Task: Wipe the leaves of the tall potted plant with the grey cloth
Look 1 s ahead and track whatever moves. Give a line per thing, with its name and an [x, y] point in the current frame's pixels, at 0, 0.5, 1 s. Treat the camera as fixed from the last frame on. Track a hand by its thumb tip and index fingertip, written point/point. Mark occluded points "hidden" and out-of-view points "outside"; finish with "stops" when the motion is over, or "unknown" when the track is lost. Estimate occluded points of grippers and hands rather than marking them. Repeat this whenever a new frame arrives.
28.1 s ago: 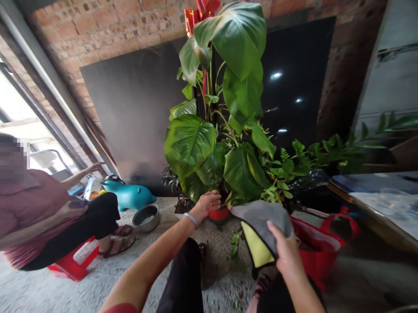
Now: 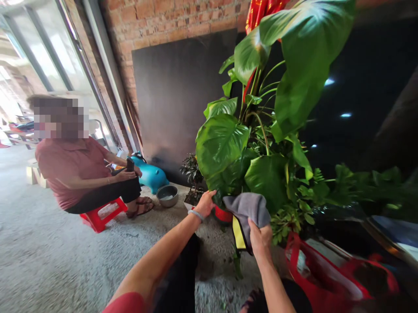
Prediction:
grey and yellow cloth: [248, 216] [258, 249] [239, 232]
right hand: [249, 213]/[252, 214] [262, 247]/[265, 251] [242, 231]/[245, 231]

